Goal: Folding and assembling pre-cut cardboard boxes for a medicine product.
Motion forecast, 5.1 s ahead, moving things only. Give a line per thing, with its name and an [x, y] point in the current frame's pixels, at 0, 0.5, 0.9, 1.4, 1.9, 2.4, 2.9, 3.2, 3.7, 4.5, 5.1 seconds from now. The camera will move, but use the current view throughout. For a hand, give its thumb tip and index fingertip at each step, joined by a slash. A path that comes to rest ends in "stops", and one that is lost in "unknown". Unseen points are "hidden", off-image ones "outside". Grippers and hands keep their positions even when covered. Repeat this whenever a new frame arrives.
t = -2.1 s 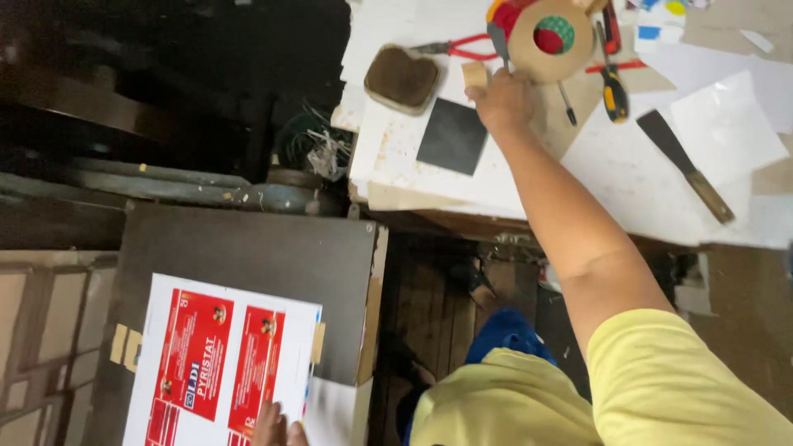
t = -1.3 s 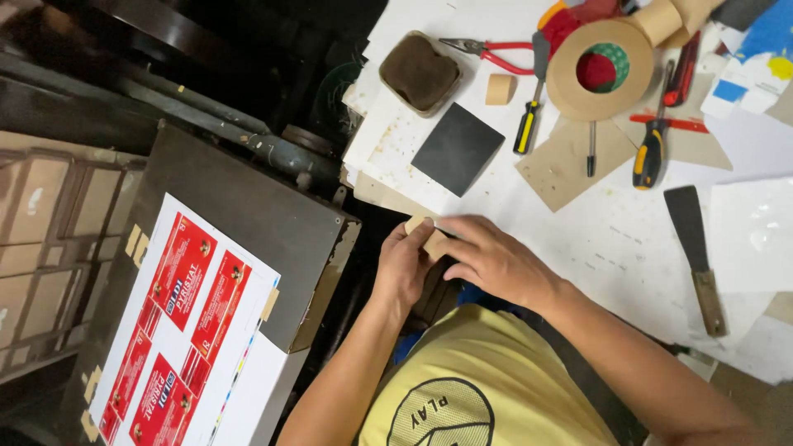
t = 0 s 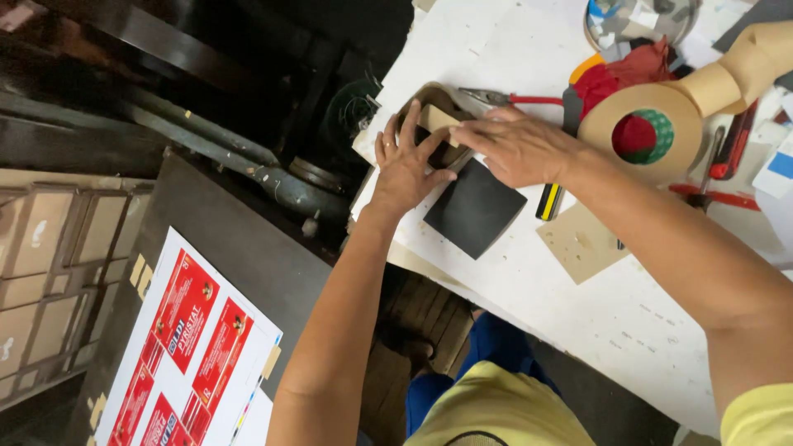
brown gummed paper tape strip: [439, 123] [450, 114] [467, 110] [492, 143] [585, 175] [569, 201] [528, 235] stops
brown gummed paper tape strip: [511, 107] [511, 107] [511, 107] [511, 107] [511, 107] [511, 107] [461, 99] [430, 145] [436, 109] [431, 113] [443, 124]
left hand: [453, 183]/[447, 133] [449, 187]/[446, 133] [445, 189]/[438, 131] [449, 196]/[442, 135] [448, 174]/[428, 110] [446, 171]/[414, 120] [418, 152]/[410, 140] [431, 138]/[431, 148] [428, 117]/[411, 99] [442, 181]/[439, 125] [440, 178]/[436, 119]
right hand: [488, 157]/[457, 137] [476, 155]/[445, 139] [473, 156]/[446, 145] [478, 158]/[447, 144] [527, 206]/[516, 191] [570, 214]/[585, 181] [474, 116]/[481, 92] [446, 174]/[445, 141] [469, 126]/[454, 126] [468, 147]/[443, 129] [463, 143]/[439, 132]

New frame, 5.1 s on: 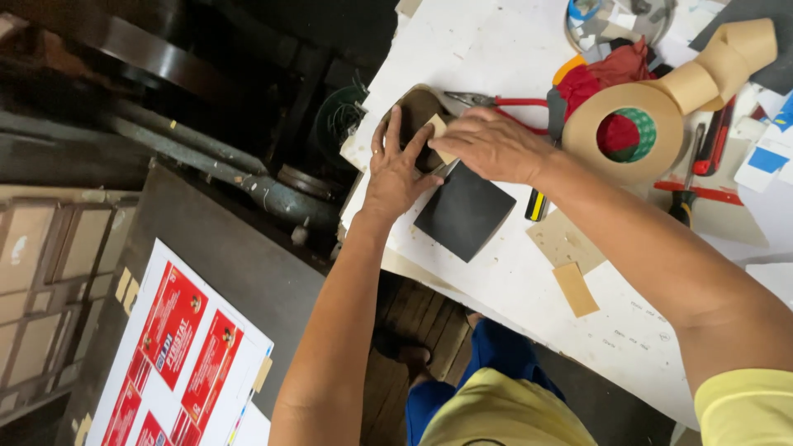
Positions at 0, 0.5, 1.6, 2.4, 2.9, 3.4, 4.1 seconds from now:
brown gummed paper tape strip: [575, 289] [575, 289] [575, 289] outside outside outside outside
brown gummed paper tape strip: [440, 134] [447, 163] [633, 221] hidden hidden hidden hidden
left hand: [438, 187]/[431, 127] [430, 181]/[418, 119] [413, 393]/[375, 364] outside outside outside [185, 407]/[186, 410]
right hand: [461, 152]/[436, 141] [460, 152]/[426, 144] [659, 297]/[664, 264] unknown

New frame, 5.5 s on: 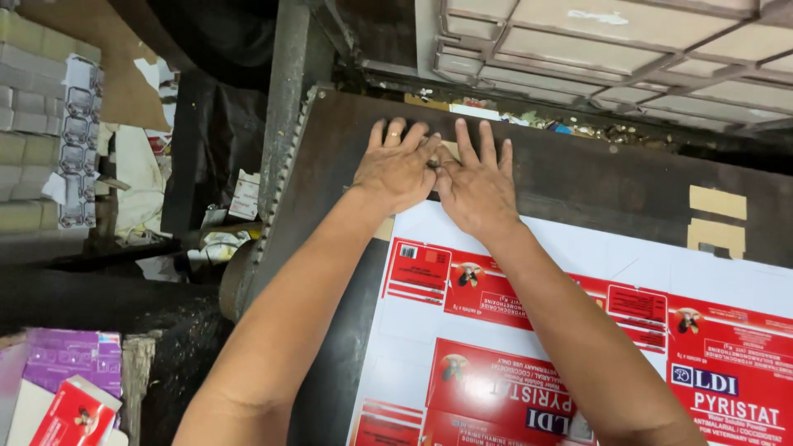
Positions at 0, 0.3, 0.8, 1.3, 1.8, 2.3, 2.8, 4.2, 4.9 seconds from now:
left hand: [430, 171]/[433, 134] [437, 176]/[432, 138] [423, 180]/[427, 140] [428, 166]/[431, 134] [425, 166]/[438, 142] [426, 164]/[436, 141] [436, 149]/[428, 130] [424, 121]/[403, 80] [401, 143]/[379, 99]
right hand: [440, 173]/[440, 144] [443, 169]/[447, 142] [446, 173]/[447, 151] [456, 137]/[461, 130] [457, 138]/[461, 133] [448, 141]/[454, 134] [455, 145]/[465, 143] [462, 142]/[496, 89] [437, 142]/[483, 88]

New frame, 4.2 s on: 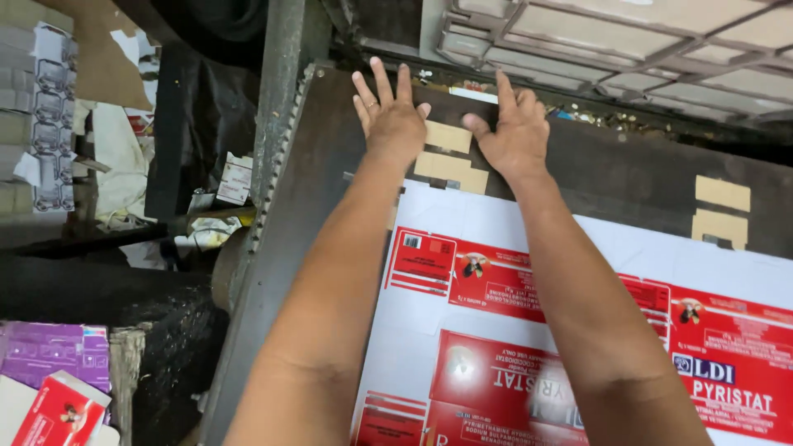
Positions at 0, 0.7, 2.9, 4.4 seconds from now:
left hand: [423, 104]/[400, 59] [399, 128]/[376, 80] outside [291, 63]/[278, 69]
right hand: [462, 126]/[499, 69] [437, 127]/[486, 68] unknown

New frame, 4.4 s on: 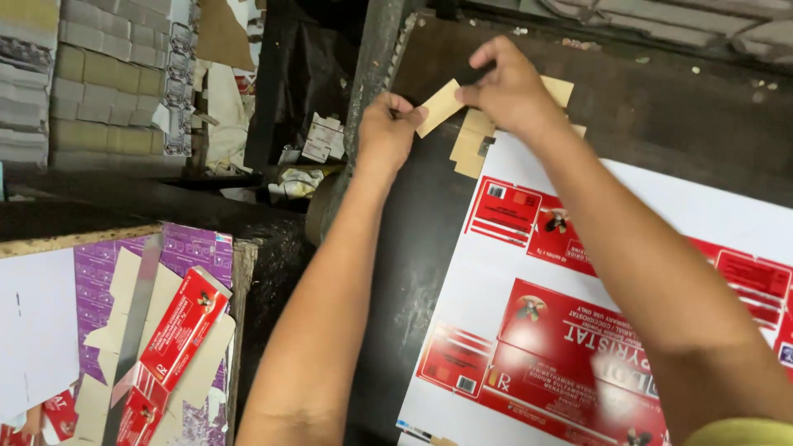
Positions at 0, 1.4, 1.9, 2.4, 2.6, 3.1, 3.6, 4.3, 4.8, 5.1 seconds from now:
brown gummed paper tape strip: [440, 107] hidden [443, 123] stops
left hand: [424, 111]/[411, 115] [441, 148]/[452, 116] [456, 155]/[443, 115] [460, 154]/[444, 127] [463, 153]/[444, 128] [454, 148]/[423, 124] [445, 150]/[419, 125] [442, 150]/[402, 126] [444, 154]/[404, 124] [449, 156]/[409, 123]
right hand: [458, 102]/[475, 73] [467, 158]/[467, 128] [476, 131]/[472, 122] [463, 116]/[464, 111] [443, 111]/[443, 107] [446, 113]/[446, 108] [432, 119]/[433, 114] [423, 122]/[433, 94] [421, 125]/[436, 102] [421, 122]/[440, 109]

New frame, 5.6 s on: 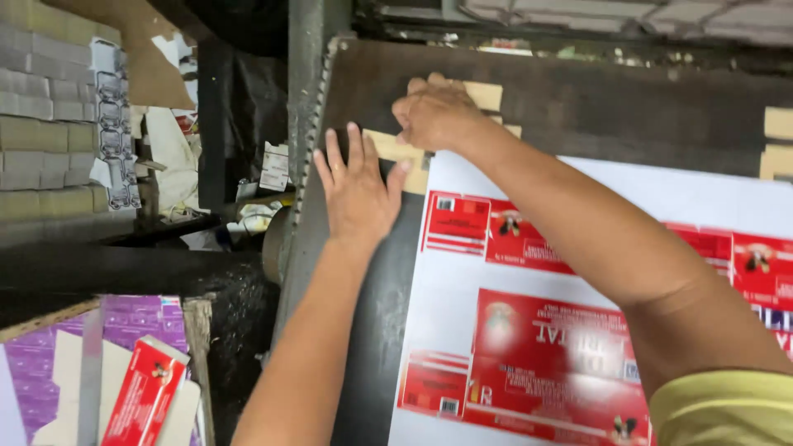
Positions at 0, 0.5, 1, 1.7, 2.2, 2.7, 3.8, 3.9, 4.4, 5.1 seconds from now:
red and white printed carton sheet: [663, 334] [663, 334] [663, 334] [729, 324] [685, 346] [719, 333] [731, 362] [729, 362] [716, 369] [679, 366]
left hand: [407, 162]/[362, 130] [419, 155]/[398, 113] [384, 319]/[364, 289] [437, 371]/[430, 370] [392, 403]/[383, 382] [426, 407]/[415, 372] [437, 415]/[427, 394] [435, 413]/[424, 391] [428, 414]/[412, 393] [391, 413]/[387, 388]
right hand: [402, 143]/[412, 130] [539, 172]/[563, 172] outside outside outside outside outside outside outside outside

